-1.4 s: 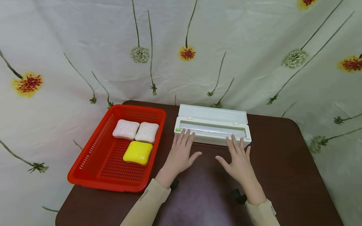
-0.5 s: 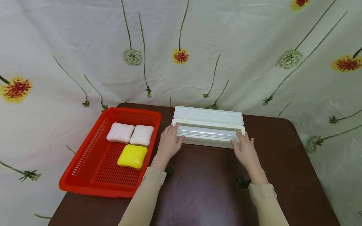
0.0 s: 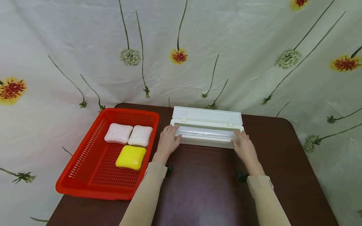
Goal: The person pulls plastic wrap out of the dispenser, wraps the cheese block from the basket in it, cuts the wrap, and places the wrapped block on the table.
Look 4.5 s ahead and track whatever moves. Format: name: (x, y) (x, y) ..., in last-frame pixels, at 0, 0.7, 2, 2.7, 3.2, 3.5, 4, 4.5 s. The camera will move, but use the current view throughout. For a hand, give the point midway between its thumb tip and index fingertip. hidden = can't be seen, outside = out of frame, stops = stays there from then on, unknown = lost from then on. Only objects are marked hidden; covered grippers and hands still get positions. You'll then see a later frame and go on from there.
clear plastic wrap sheet: (206, 133) (206, 133) (208, 131) (210, 124) (214, 116) (216, 111) (219, 105) (222, 103)
left hand: (173, 131) (172, 131) (175, 122) (176, 109) (176, 94) (176, 86) (177, 74) (177, 68)
right hand: (226, 135) (227, 131) (228, 129) (238, 116) (249, 103) (256, 95) (272, 85) (284, 80)

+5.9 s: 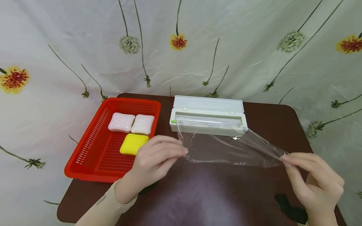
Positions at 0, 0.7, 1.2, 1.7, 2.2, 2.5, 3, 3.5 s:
clear plastic wrap sheet: (223, 143) (215, 169) (212, 169) (208, 169) stops
left hand: (178, 152) (174, 202) (174, 206) (167, 204) (164, 201) (162, 201) (161, 199) (161, 197)
right hand: (277, 159) (251, 210) (239, 215) (233, 214) (231, 213) (231, 213) (231, 211) (230, 209)

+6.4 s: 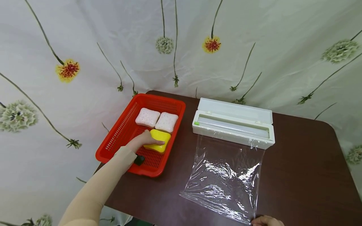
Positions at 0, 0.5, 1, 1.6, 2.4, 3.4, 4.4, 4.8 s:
yellow cheese block: (157, 141) (158, 140) (152, 123) (196, 143) (225, 171) (223, 174) stops
left hand: (150, 137) (149, 137) (143, 121) (186, 141) (215, 167) (213, 170) (182, 189) (181, 190)

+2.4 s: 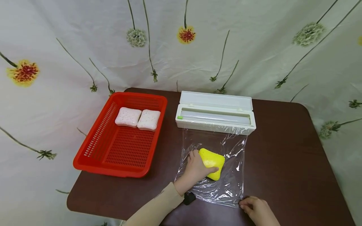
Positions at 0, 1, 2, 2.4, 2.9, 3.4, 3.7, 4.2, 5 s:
clear plastic wrap sheet: (212, 165) (212, 165) (211, 165) (211, 166) (211, 162) (211, 158) stops
left hand: (201, 160) (199, 163) (169, 186) (168, 187) (173, 181) (176, 170) (178, 160) (174, 157) (177, 163)
right hand: (233, 206) (232, 205) (234, 206) (235, 206) (240, 198) (240, 179) (241, 172) (240, 166) (233, 171)

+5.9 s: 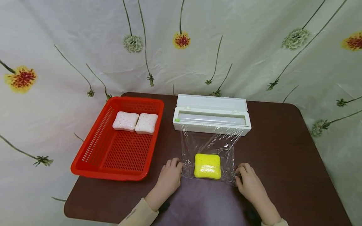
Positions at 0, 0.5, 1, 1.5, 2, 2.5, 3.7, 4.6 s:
yellow cheese block: (208, 166) (208, 166) (208, 166) (208, 163) (209, 156) (210, 147) (210, 138) (209, 138)
clear plastic wrap sheet: (208, 158) (208, 158) (209, 157) (210, 155) (210, 150) (211, 144) (210, 138) (212, 138)
left hand: (175, 169) (182, 175) (179, 173) (177, 166) (175, 153) (178, 138) (178, 128) (172, 126)
right hand: (228, 175) (222, 180) (225, 178) (230, 176) (233, 161) (230, 145) (227, 133) (235, 130)

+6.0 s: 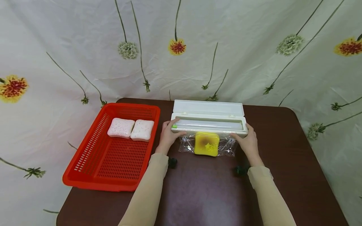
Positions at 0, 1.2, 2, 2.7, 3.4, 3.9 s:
green cutter slider: (175, 126) (173, 126) (177, 127) (187, 127) (208, 128) (228, 130)
right hand: (232, 129) (167, 127) (171, 127) (180, 129) (201, 130) (220, 131)

